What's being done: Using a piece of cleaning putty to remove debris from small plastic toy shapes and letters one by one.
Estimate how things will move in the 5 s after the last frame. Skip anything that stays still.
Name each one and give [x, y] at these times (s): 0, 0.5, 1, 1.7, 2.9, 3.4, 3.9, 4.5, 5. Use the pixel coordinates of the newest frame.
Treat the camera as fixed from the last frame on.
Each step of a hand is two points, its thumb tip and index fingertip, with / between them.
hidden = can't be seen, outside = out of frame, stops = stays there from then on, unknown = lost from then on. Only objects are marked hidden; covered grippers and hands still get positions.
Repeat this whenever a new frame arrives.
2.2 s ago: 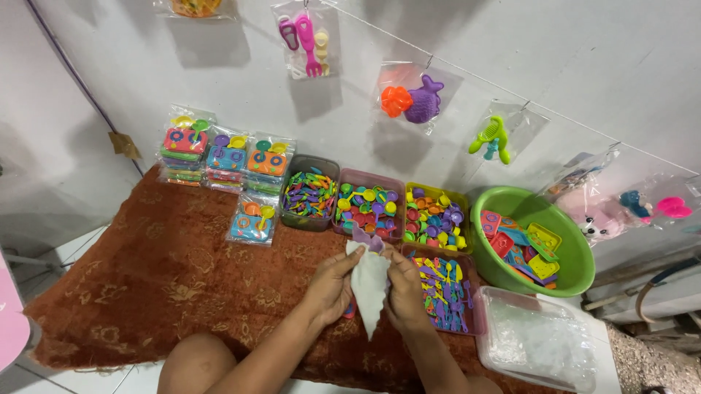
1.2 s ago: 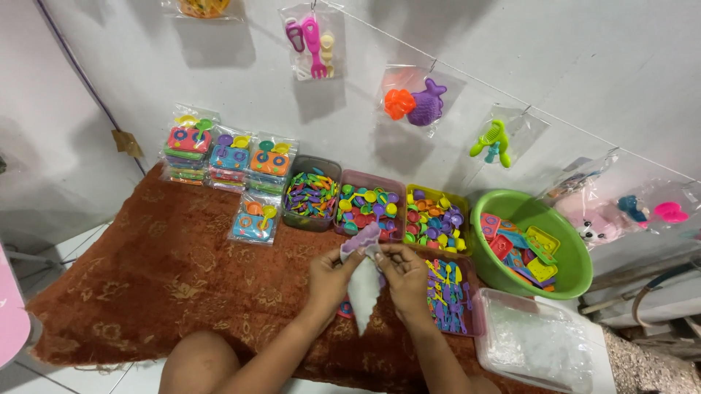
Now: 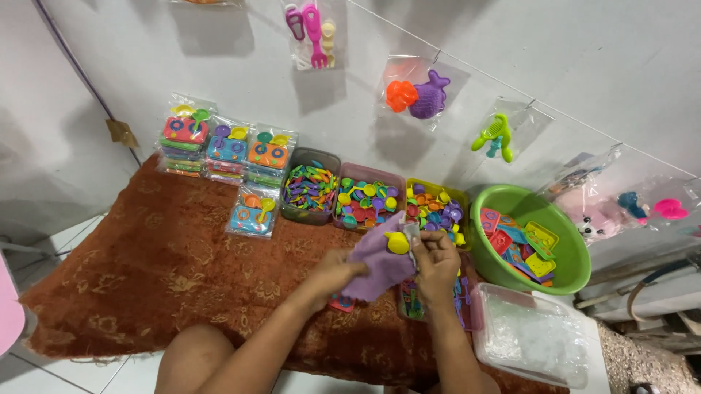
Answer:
purple and white cleaning cloth: [378, 260] [367, 246] [363, 253] [367, 251] [374, 263] [372, 267] [364, 262] [360, 257] [365, 261]
small yellow toy pot: [398, 243] [383, 246] [382, 248] [370, 238] [381, 248] [380, 255] [372, 252] [368, 248] hidden
left hand: [364, 274]/[369, 269] [338, 234]/[357, 240] [343, 237]/[353, 238] [353, 245]/[353, 237] [367, 252]/[365, 246] [363, 256]/[361, 247] [354, 247]/[348, 237] [352, 239]/[353, 234] [367, 249]/[364, 249]
right hand: [416, 239]/[419, 236] [400, 243]/[404, 238] [398, 242]/[401, 238] [402, 238]/[400, 238] [391, 248]/[397, 253] [393, 246]/[397, 248] [382, 253]/[388, 242] [374, 256]/[387, 243] [376, 255]/[387, 250]

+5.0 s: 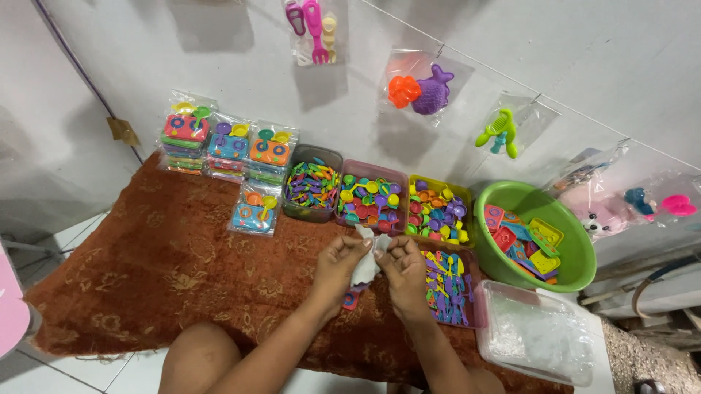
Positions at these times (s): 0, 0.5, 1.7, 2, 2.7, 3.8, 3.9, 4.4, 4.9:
purple and white cleaning cloth: [367, 257] [365, 250] [372, 251] [366, 256] [367, 258] [365, 263] [362, 263] [359, 255] [378, 247]
left hand: [369, 245]/[365, 245] [369, 249]/[365, 234] [373, 259]/[373, 242] [373, 257]/[372, 246] [364, 252]/[362, 238] [381, 261]/[375, 252] [375, 252]/[373, 249] [366, 246]/[362, 241] [376, 256]/[374, 236]
right hand: [378, 251]/[389, 246] [370, 264]/[374, 259] [379, 274]/[379, 266] [373, 272]/[394, 283] [389, 253]/[399, 262] [378, 263]/[385, 258] [371, 264]/[380, 260] [373, 264]/[375, 256] [387, 257]/[391, 240]

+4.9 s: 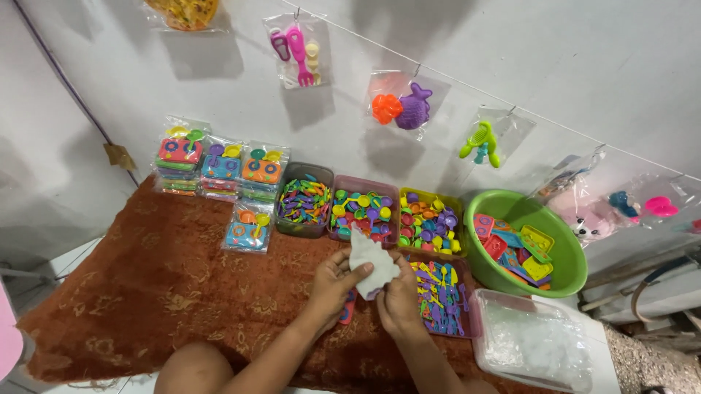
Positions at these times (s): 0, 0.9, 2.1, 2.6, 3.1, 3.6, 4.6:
purple and white cleaning cloth: [370, 263] [358, 262] [342, 269] [354, 250] [359, 253] [355, 249] [353, 257]
small yellow toy pot: hidden [359, 282] [334, 279] [364, 262] hidden hidden hidden
left hand: [367, 271]/[365, 252] [354, 259]/[360, 255] [321, 247]/[341, 251] [349, 259]/[358, 245] [346, 258]/[352, 249] [353, 266]/[356, 253] [350, 272]/[353, 261]
right hand: [380, 272]/[383, 255] [369, 274]/[369, 254] [349, 285]/[354, 271] [378, 269]/[379, 254] [360, 276]/[373, 262] [359, 284]/[364, 257] [358, 285]/[367, 243]

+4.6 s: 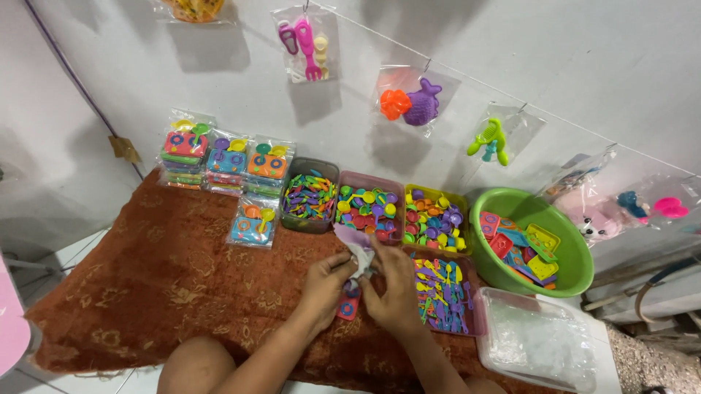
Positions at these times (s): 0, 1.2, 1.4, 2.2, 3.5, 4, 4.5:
purple and white cleaning cloth: [357, 253] [365, 248] [364, 242] [360, 250] [371, 259] [366, 262] [361, 255]
left hand: [354, 268]/[357, 256] [359, 265]/[365, 252] [358, 263]/[362, 251] [353, 261]/[359, 250] [370, 265]/[363, 254] [360, 261]/[361, 252] [354, 258]/[356, 249]
right hand: [362, 280]/[372, 238] [367, 280]/[379, 239] [367, 274]/[380, 239] [363, 279]/[373, 245] [384, 267]/[383, 248] [375, 269]/[380, 255] [374, 267]/[379, 256]

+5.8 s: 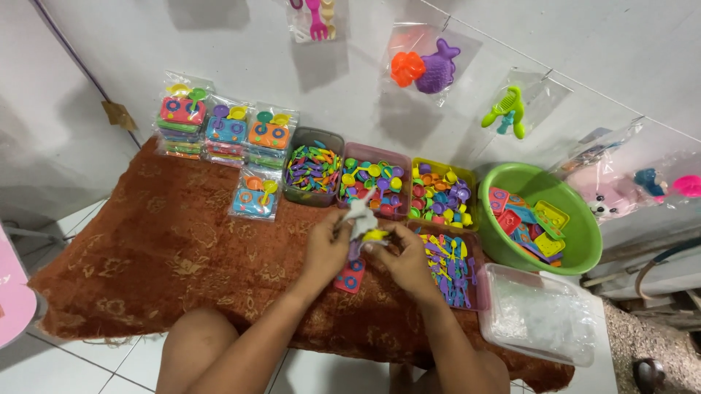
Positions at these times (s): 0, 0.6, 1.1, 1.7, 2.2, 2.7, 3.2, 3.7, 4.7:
purple and white cleaning cloth: [359, 220] [319, 195] [298, 189] [300, 181] [310, 186] [351, 206] [374, 251] [362, 268] [361, 260]
small yellow toy pot: [375, 235] [377, 248] [370, 257] stops
small red toy pan: hidden hidden hidden hidden hidden [375, 194] [382, 236] hidden hidden
left hand: [349, 225]/[356, 216] [285, 187]/[292, 180] [276, 166]/[291, 167] [282, 179]/[287, 185] [298, 174]/[305, 178] [350, 197]/[358, 204] [359, 241]/[383, 236] [360, 266]/[373, 245] [351, 261]/[365, 249]
right hand: [363, 249]/[372, 231] [376, 259]/[384, 257] [372, 243]/[375, 242] [381, 195]/[379, 195] [391, 189]/[390, 189] [389, 207]/[384, 209] [396, 250]/[392, 247] [378, 267]/[376, 268] [369, 266]/[366, 262]

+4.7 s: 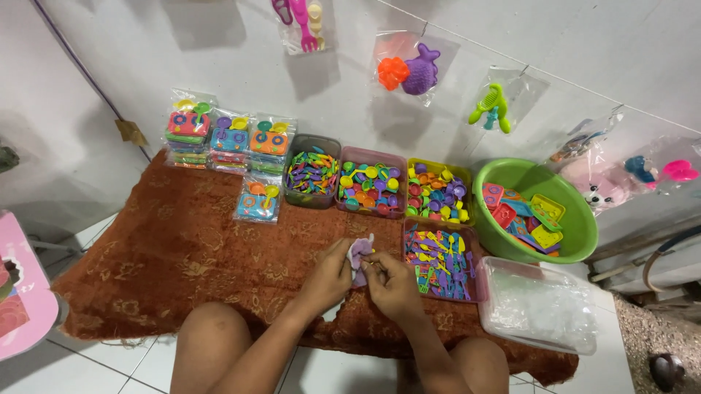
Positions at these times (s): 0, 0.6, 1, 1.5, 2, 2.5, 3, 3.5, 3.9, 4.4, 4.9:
purple and white cleaning cloth: [357, 263] [355, 258] [353, 250] [350, 258] [350, 257] [351, 260] [352, 257] [359, 254] [353, 259] [355, 281] [359, 290]
left hand: [347, 264]/[361, 252] [343, 257]/[363, 244] [343, 254]/[354, 237] [348, 262]/[352, 242] [341, 258]/[350, 238] [350, 264]/[353, 247] [344, 259]/[350, 241] [358, 265]/[363, 258] [353, 254]/[360, 251] [359, 252]/[364, 265] [365, 270]/[366, 285]
right hand: [365, 268]/[363, 265] [363, 264]/[358, 264] [351, 278]/[350, 281] [362, 273]/[365, 271] [357, 277]/[358, 278] [362, 274]/[364, 276] [356, 277]/[358, 279] [364, 279]/[368, 277] [362, 271]/[367, 279] [371, 259]/[371, 265] [374, 258]/[375, 260]

